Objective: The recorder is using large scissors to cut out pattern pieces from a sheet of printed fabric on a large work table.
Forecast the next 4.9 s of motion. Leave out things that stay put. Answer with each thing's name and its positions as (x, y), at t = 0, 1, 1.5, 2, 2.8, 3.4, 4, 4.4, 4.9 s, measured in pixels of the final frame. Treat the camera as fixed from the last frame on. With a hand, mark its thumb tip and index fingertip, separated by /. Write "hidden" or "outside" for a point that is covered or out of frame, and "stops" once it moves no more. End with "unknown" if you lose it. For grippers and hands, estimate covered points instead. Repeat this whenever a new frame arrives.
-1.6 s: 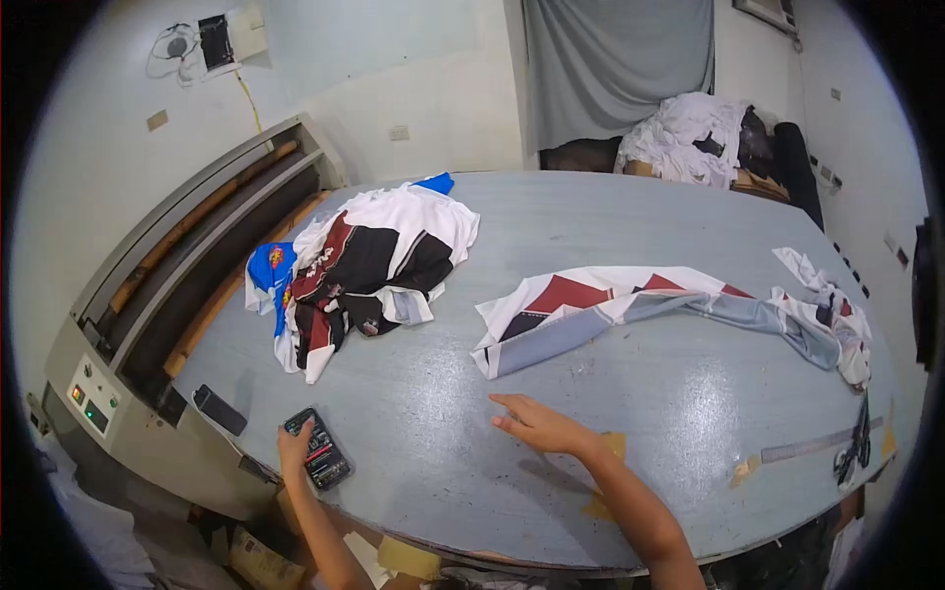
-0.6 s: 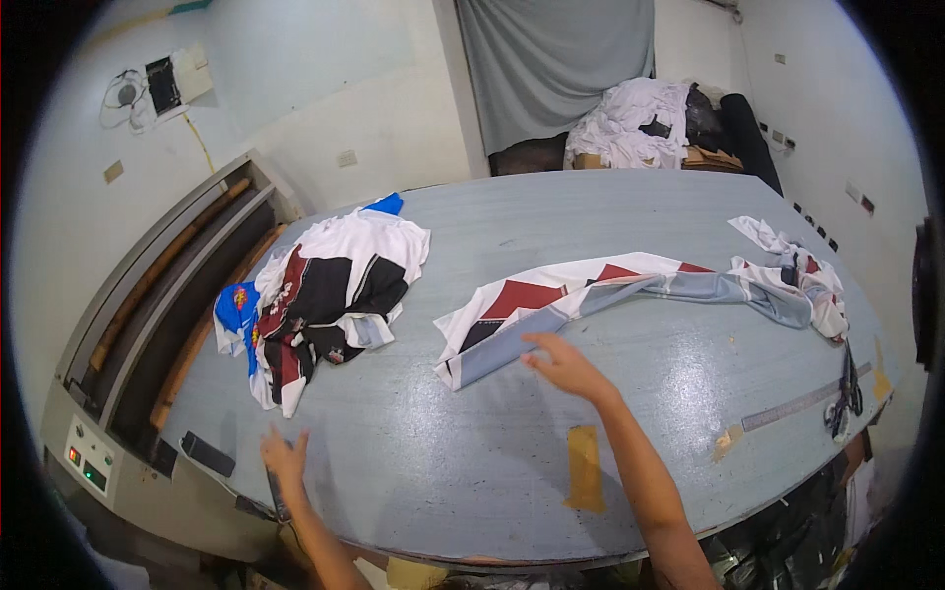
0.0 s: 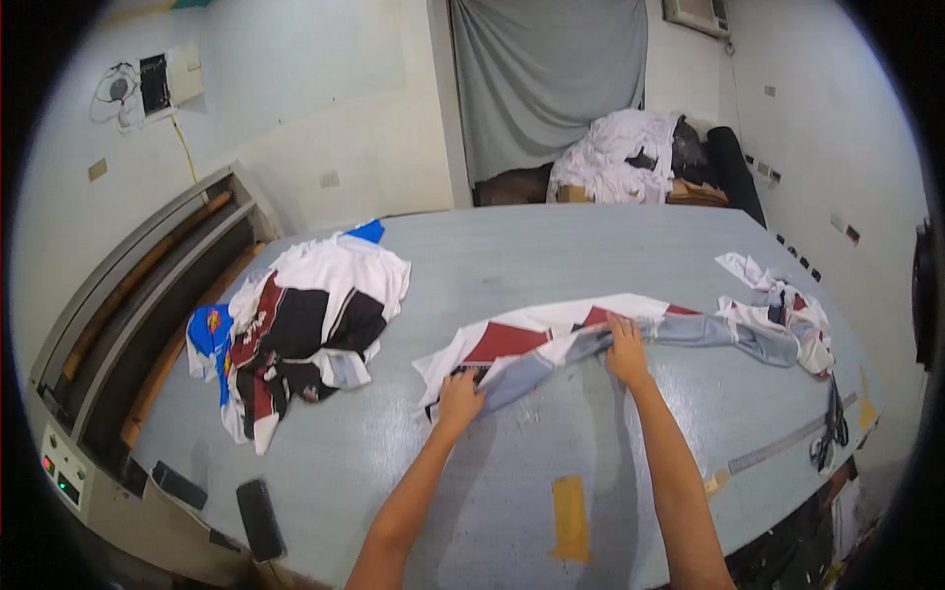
white fabric sheet with black and maroon print: (583, 333) (577, 388) (576, 424) (550, 403) (565, 386) stops
large tailor's scissors with wrapped handle: (825, 434) (825, 434) (825, 434) (825, 434) (825, 434) (825, 434) (825, 434) (824, 425) (778, 495)
left hand: (482, 391)/(476, 371) (464, 483)/(469, 476) (482, 379)/(484, 367) (440, 351)/(422, 338) (513, 387)/(512, 362) (594, 558)/(614, 526) (568, 575)/(600, 559) (564, 569)/(593, 557) (566, 564)/(585, 544)
right hand: (608, 343)/(605, 312) (657, 421)/(660, 410) (585, 483)/(589, 459) (628, 356)/(637, 335) (622, 387)/(617, 368) (727, 463)/(734, 447) (801, 451)/(814, 444) (811, 449)/(822, 450) (783, 505)/(775, 498)

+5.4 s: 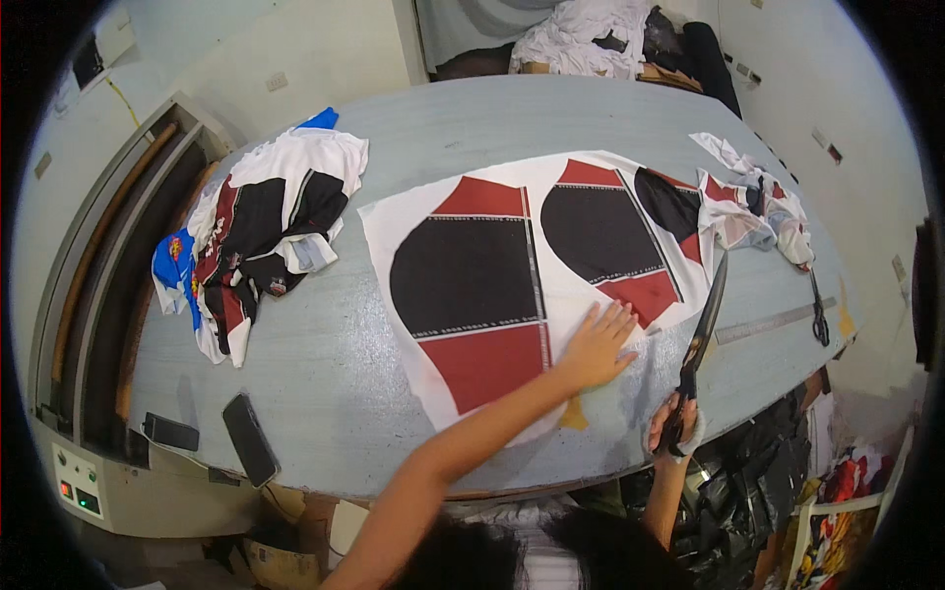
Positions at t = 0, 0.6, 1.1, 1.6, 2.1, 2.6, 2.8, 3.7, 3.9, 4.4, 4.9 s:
large tailor's scissors with wrapped handle: (690, 372) (685, 378) (677, 359) (680, 359) (683, 359) (681, 356) (687, 395) (635, 465) (628, 449) stops
left hand: (634, 354)/(635, 315) (564, 259)/(558, 244) (499, 241)/(469, 213) (670, 225)/(657, 201) (646, 193)/(645, 183) (562, 301)/(568, 285) (585, 387)/(593, 365) (581, 427)/(585, 415) (584, 432)/(591, 415) (587, 432)/(598, 408) (585, 432)/(592, 415)
right hand: (696, 399)/(672, 403) (683, 415)/(664, 419) (662, 420)/(651, 429) (657, 440)/(646, 438) (655, 444)/(640, 442) (662, 419)/(647, 417) (668, 453)/(653, 444) (627, 525)/(631, 517) (614, 511)/(620, 512) (624, 521)/(627, 513) (626, 520)/(627, 517)

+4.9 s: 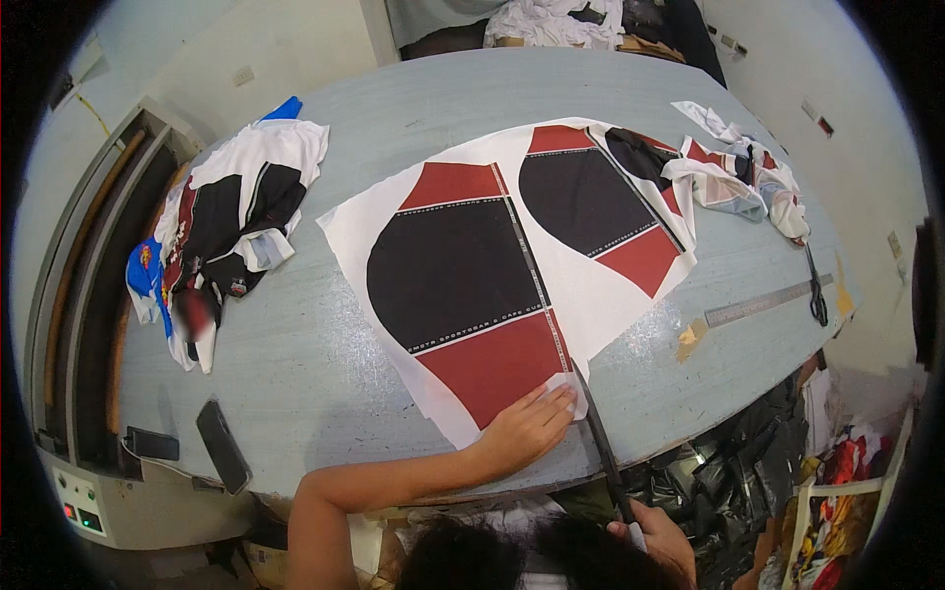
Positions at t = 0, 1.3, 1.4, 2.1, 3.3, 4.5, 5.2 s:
large tailor's scissors with wrapped handle: (605, 453) (602, 441) (602, 440) (598, 438) (597, 424) (593, 411) (589, 390)
right hand: (607, 524)/(611, 517) (600, 504)/(608, 502) (600, 503)/(607, 500) (595, 503)/(602, 501) (592, 481)/(607, 493) (583, 462)/(598, 478) (584, 442)/(598, 458)

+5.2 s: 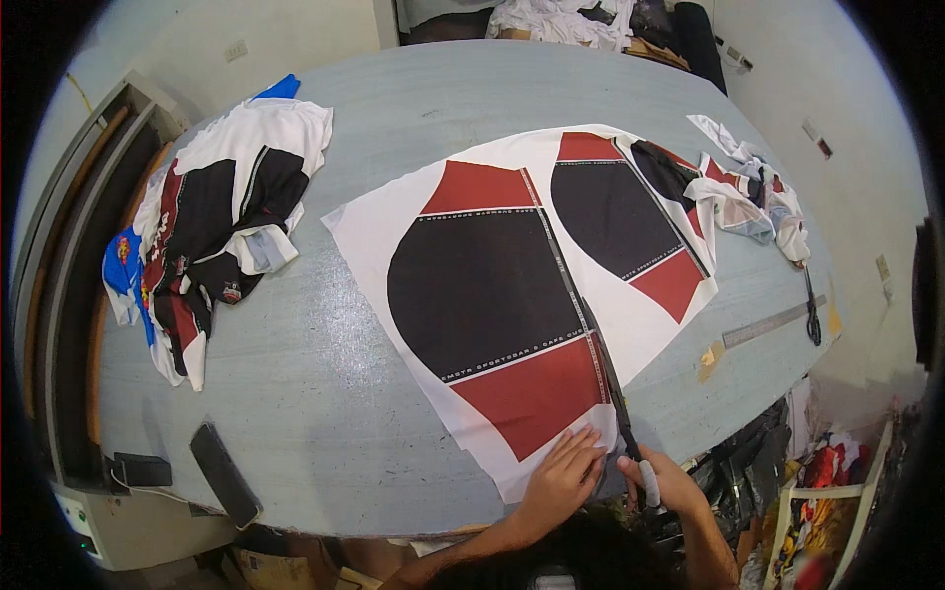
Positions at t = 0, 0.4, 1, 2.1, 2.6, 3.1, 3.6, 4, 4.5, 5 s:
large tailor's scissors with wrapped handle: (620, 409) (620, 401) (622, 403) (614, 367) (613, 350) (610, 345) (599, 327) (595, 308) (587, 296) (580, 278)
right hand: (619, 460)/(625, 472) (618, 453)/(620, 465) (618, 455)/(621, 463) (613, 406)/(621, 429) (608, 385)/(621, 412) (604, 375)/(618, 409) (596, 354)/(612, 388) (592, 330)/(606, 375) (582, 317)/(598, 358) (575, 300)/(590, 339)

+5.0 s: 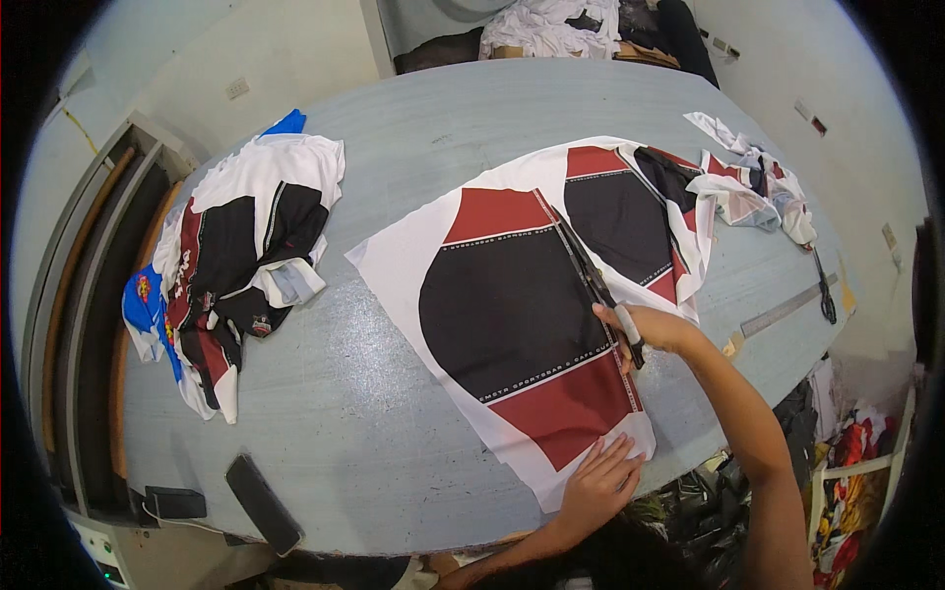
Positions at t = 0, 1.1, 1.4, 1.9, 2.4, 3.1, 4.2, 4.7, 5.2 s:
white fabric sheet with black and maroon print: (591, 265) (592, 252) (588, 243) (595, 210) (615, 182) (754, 233) (787, 263) stops
black and maroon sleeve panel: hidden hidden hidden hidden (509, 322) (473, 356) (490, 316) (499, 319) (502, 321)
large tailor's scissors with wrapped handle: (598, 286) (587, 261) (582, 249) (568, 225) (553, 207) (709, 259) (679, 418) (689, 454) (696, 439)
left hand: (635, 467)/(638, 455) (637, 473)/(641, 457) (636, 474)/(642, 457) (635, 475)/(642, 459) (631, 468)/(633, 455) (540, 336)/(523, 315) (425, 323)/(398, 294) (635, 339)/(635, 315) (638, 343)/(639, 315)
right hand: (596, 308)/(613, 344) (580, 276)/(601, 313) (575, 264)/(600, 302) (561, 233)/(590, 273) (542, 210)/(565, 245) (714, 274)/(712, 293) (686, 474)/(685, 479) (693, 498)/(689, 503) (699, 486)/(702, 492)

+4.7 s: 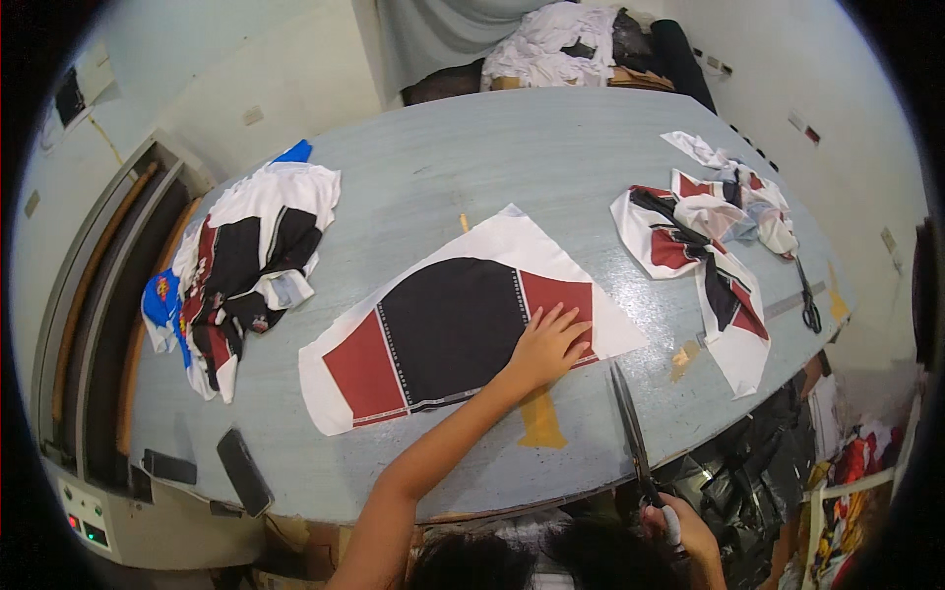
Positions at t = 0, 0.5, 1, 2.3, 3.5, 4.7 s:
large tailor's scissors with wrapped handle: (642, 465) (648, 449) (653, 452) (653, 444) (652, 435) (660, 445)
right hand: (643, 509)/(643, 515) (648, 497)/(656, 504) (659, 498)/(666, 506) (663, 485)/(669, 502) (659, 479)/(673, 487) (668, 485)/(675, 491)

